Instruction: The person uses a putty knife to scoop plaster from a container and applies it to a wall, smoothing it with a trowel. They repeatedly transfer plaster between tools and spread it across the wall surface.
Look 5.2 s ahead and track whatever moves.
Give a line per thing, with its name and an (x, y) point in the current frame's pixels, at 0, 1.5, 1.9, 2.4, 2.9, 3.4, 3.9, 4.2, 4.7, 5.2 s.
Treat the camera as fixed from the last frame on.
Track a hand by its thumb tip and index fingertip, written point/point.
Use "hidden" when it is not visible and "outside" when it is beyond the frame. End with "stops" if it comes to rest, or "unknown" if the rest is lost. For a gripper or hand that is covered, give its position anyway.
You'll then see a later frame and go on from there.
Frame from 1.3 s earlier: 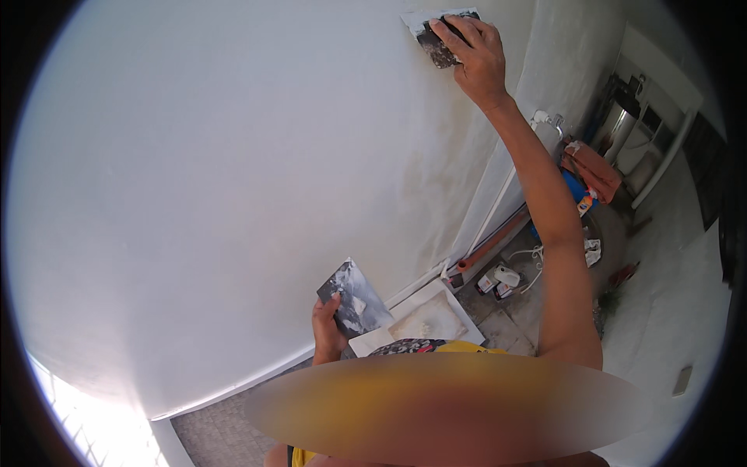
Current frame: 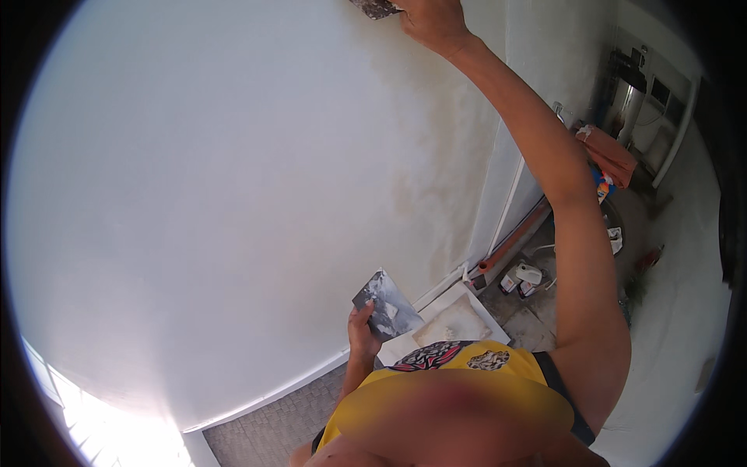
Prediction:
metal putty scraper with dark crusted grip: (376, 7) (334, 107) (491, 75) (406, 276) (463, 259) (508, 133) (502, 99) (466, 121) (496, 133) (485, 171)
plaster-smeared flat steel scraper: (386, 306) (383, 303) (377, 312) (388, 292) (425, 238) (418, 274) (388, 328) (384, 339) (382, 339) (378, 347)
left hand: (371, 302)/(375, 291) (368, 302)/(371, 292) (361, 312)/(364, 301) (368, 282)/(380, 273) (413, 263)/(413, 235) (414, 283)/(412, 274) (384, 325)/(383, 329) (380, 335)/(378, 337) (378, 335)/(377, 338) (373, 343)/(375, 348)
right hand: outside (346, 124)/(339, 95) (483, 84)/(491, 72) (404, 287)/(387, 273) (475, 256)/(464, 250) (506, 138)/(502, 134) (499, 113)/(501, 103) (473, 137)/(472, 123) (484, 152)/(488, 137) (481, 170)/(483, 167)

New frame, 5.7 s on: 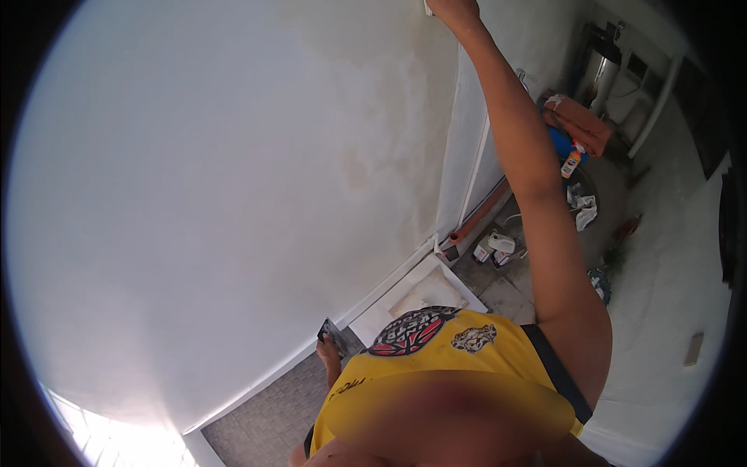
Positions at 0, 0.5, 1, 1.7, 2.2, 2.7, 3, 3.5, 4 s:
metal putty scraper with dark crusted grip: (428, 7) outside (432, 110) (431, 12) (450, 100) outside (432, 127) (425, 218) hidden
plaster-smeared flat steel scraper: (331, 337) (338, 330) (356, 331) (362, 310) (386, 293) (385, 300) (386, 290) (381, 231) (369, 269)
left hand: (324, 332)/(329, 336) (328, 325)/(334, 331) (341, 328)/(347, 331) (345, 309)/(350, 305) (371, 289)/(376, 283) (369, 297)/(375, 291) (370, 289)/(377, 281) (369, 224)/(380, 222) (350, 266)/(362, 249)
right hand: outside (446, 8)/outside (438, 124)/(432, 97) (447, 6)/outside (459, 110)/(450, 83) outside (439, 138)/(429, 114) (447, 224)/(419, 218) unknown

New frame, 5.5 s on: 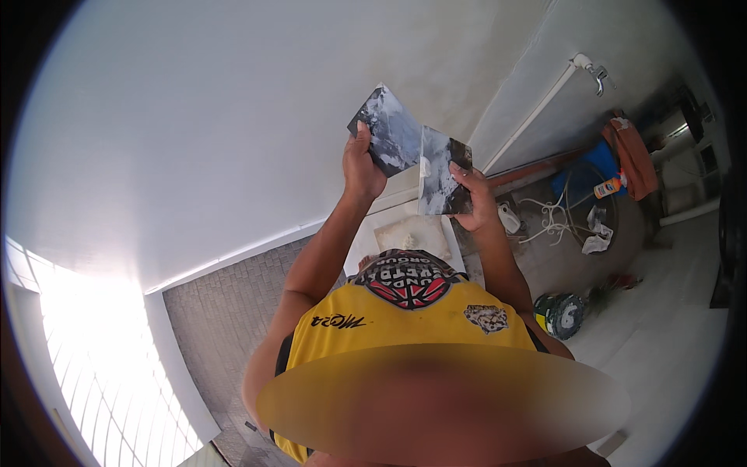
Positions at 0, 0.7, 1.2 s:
metal putty scraper with dark crusted grip: (445, 172) (446, 180) (526, 76)
plaster-smeared flat steel scraper: (388, 131) (401, 145) (357, 190)
left hand: (361, 125)/(379, 121) (379, 166)/(391, 138) (352, 188)/(352, 184)
right hand: (461, 166)/(443, 160) (460, 178)/(453, 171) (517, 81)/(521, 80)

